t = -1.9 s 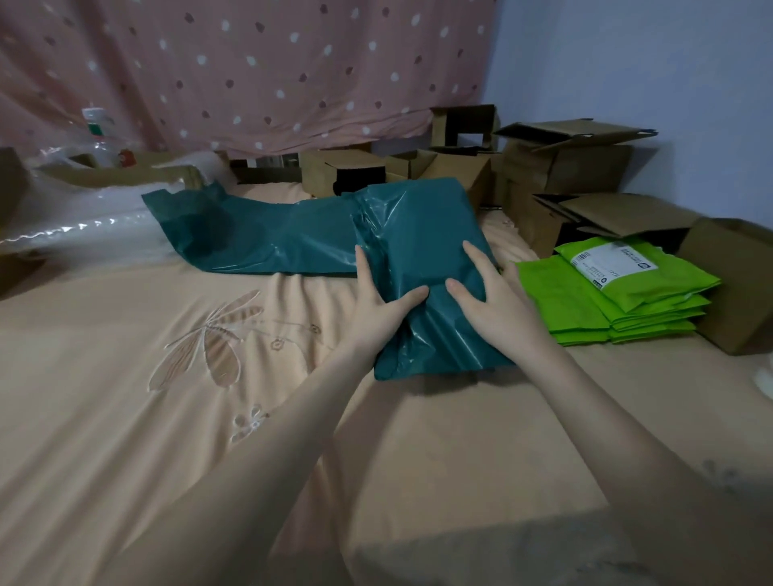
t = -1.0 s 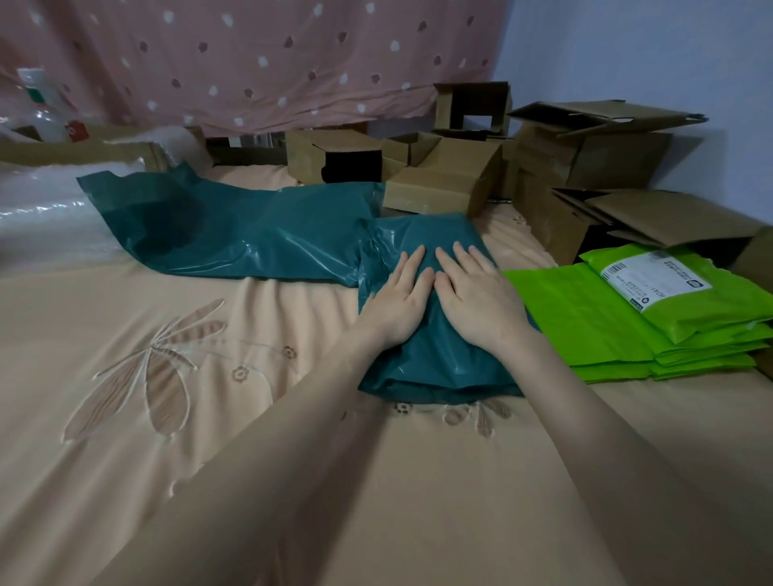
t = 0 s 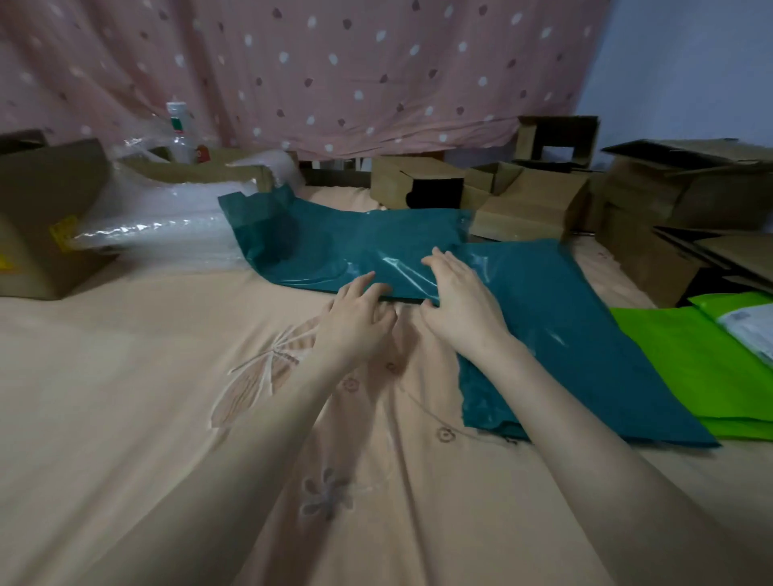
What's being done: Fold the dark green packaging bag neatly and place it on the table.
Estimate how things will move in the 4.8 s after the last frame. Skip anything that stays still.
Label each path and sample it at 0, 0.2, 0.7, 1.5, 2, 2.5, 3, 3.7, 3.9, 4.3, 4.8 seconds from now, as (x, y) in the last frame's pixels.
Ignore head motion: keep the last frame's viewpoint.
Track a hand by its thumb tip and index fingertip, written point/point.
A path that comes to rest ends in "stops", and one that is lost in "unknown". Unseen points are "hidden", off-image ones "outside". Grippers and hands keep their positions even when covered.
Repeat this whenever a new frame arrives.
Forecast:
dark green plastic mailer bag: (350, 248) (350, 248) (350, 248) (323, 276) (323, 327) (319, 360) (295, 465) (350, 421) (353, 408) (339, 399) (331, 408)
left hand: (389, 305)/(389, 284) (365, 308)/(370, 300) (375, 296)/(374, 260) (330, 323)/(340, 312) (359, 409)/(370, 360) (298, 430)/(322, 399) (416, 451)/(380, 482) (334, 381)/(327, 328) (344, 366)/(336, 316) (349, 380)/(340, 311) (387, 422)/(386, 367)
right hand: (430, 296)/(424, 251) (411, 308)/(407, 283) (414, 296)/(411, 286) (380, 338)/(376, 324) (393, 374)/(360, 333) (430, 396)/(425, 363) (412, 399)/(415, 360) (410, 353)/(393, 310) (414, 338)/(422, 302) (416, 343)/(429, 303) (483, 402)/(447, 355)

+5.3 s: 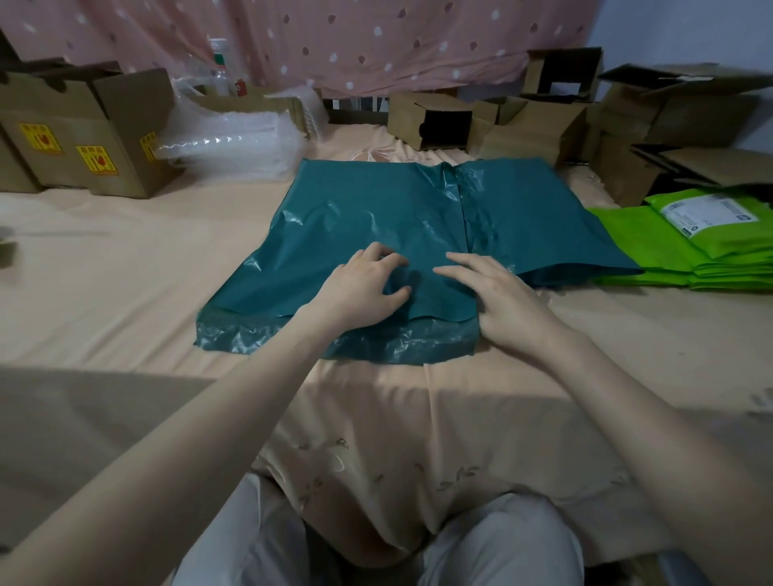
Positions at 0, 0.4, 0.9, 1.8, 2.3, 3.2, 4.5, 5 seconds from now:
dark green plastic mailer bag: (359, 254) (358, 236) (403, 226) (393, 198) (368, 215) (376, 217) (371, 242) (374, 225)
left hand: (409, 286)/(405, 258) (412, 260)/(404, 257) (300, 240)/(320, 188) (280, 179)/(279, 205) (247, 178)/(243, 223) (251, 196)/(258, 223) (274, 193)/(272, 200) (278, 157)/(287, 166)
right hand: (475, 302)/(436, 263) (446, 267)/(432, 256) (499, 187)/(529, 224) (508, 182)/(517, 226) (489, 203)/(497, 234) (490, 193)/(498, 230) (446, 181)/(458, 177) (450, 162)/(446, 166)

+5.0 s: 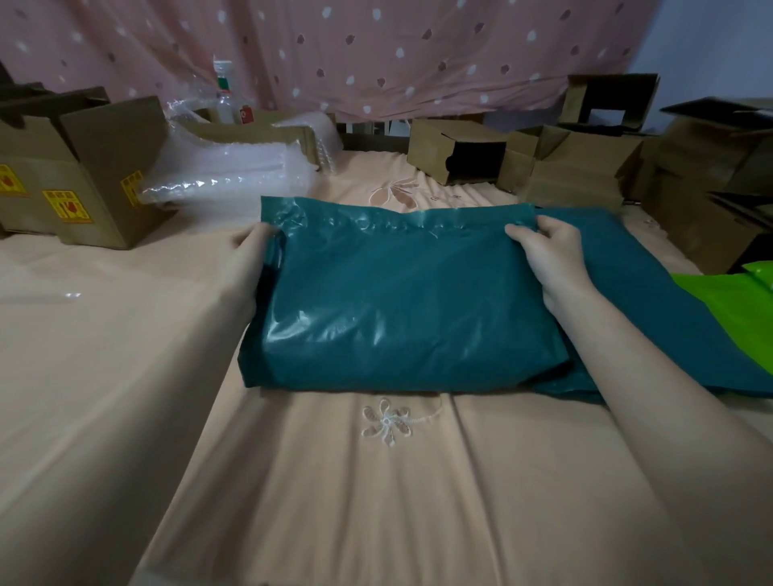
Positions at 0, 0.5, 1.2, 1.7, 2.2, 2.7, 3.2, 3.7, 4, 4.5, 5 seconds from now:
dark green plastic mailer bag: (405, 302) (415, 299) (411, 298) (402, 301) (395, 352) (388, 380) (392, 386) (393, 388) (392, 388) (389, 390) (377, 389)
left hand: (283, 216)/(295, 228) (244, 183)/(269, 189) (235, 186)/(232, 168) (218, 190)/(198, 180) (224, 236)/(209, 224) (248, 270)/(236, 253) (343, 289)/(347, 284) (372, 327)/(370, 294) (371, 331)/(374, 303) (371, 332)/(373, 313) (444, 313)/(434, 311)
right hand: (505, 224)/(498, 227) (568, 203)/(561, 232) (569, 206)/(592, 181) (564, 206)/(579, 212) (533, 238)/(540, 225) (504, 272)/(520, 241) (396, 294)/(388, 273) (386, 331)/(387, 301) (387, 335)/(386, 308) (386, 336)/(385, 318) (470, 308)/(464, 306)

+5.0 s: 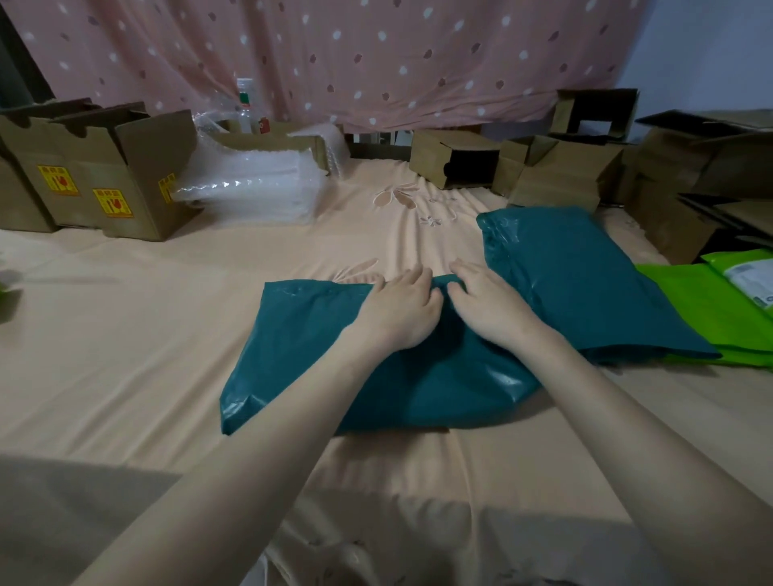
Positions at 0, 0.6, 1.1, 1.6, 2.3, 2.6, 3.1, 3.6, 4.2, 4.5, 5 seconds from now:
dark green plastic mailer bag: (377, 354) (373, 357) (375, 356) (391, 356) (407, 350) (408, 350) (406, 350) (394, 355) (387, 354) (391, 360) (402, 379)
left hand: (433, 288)/(426, 290) (445, 314)/(444, 301) (432, 295)/(434, 268) (347, 280)/(349, 260) (304, 308)/(308, 306) (301, 308)/(307, 311) (302, 307)/(298, 312) (335, 287)/(324, 260) (420, 322)/(393, 300) (415, 339)/(406, 299) (407, 355)/(431, 316)
right hand: (456, 286)/(452, 286) (454, 316)/(450, 304) (451, 313)/(446, 290) (370, 287)/(363, 258) (318, 307)/(317, 289) (320, 307)/(322, 313) (322, 308)/(328, 291) (370, 288)/(371, 247) (427, 297)/(442, 274) (429, 305)/(450, 313) (429, 327)/(436, 320)

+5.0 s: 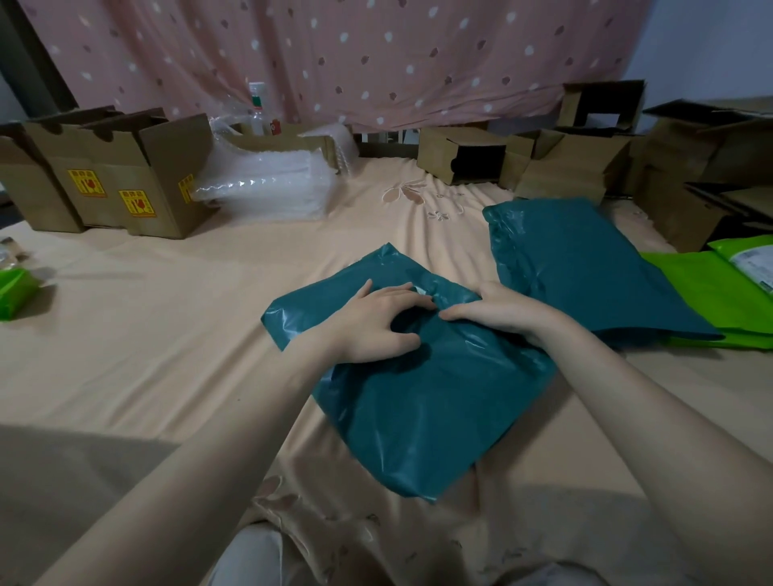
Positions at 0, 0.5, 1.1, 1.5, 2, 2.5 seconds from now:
dark green plastic mailer bag: (411, 362) (424, 296) (466, 259) (468, 273) stops
left hand: (415, 338)/(438, 302) (388, 256)/(354, 213) (415, 248)/(400, 220) (422, 258)/(414, 225) (452, 255)/(448, 230) (452, 254)/(440, 225)
right hand: (436, 313)/(443, 307) (462, 253)/(476, 231) (511, 236)/(538, 205) (504, 257)/(501, 213) (463, 256)/(471, 236) (463, 256)/(478, 230)

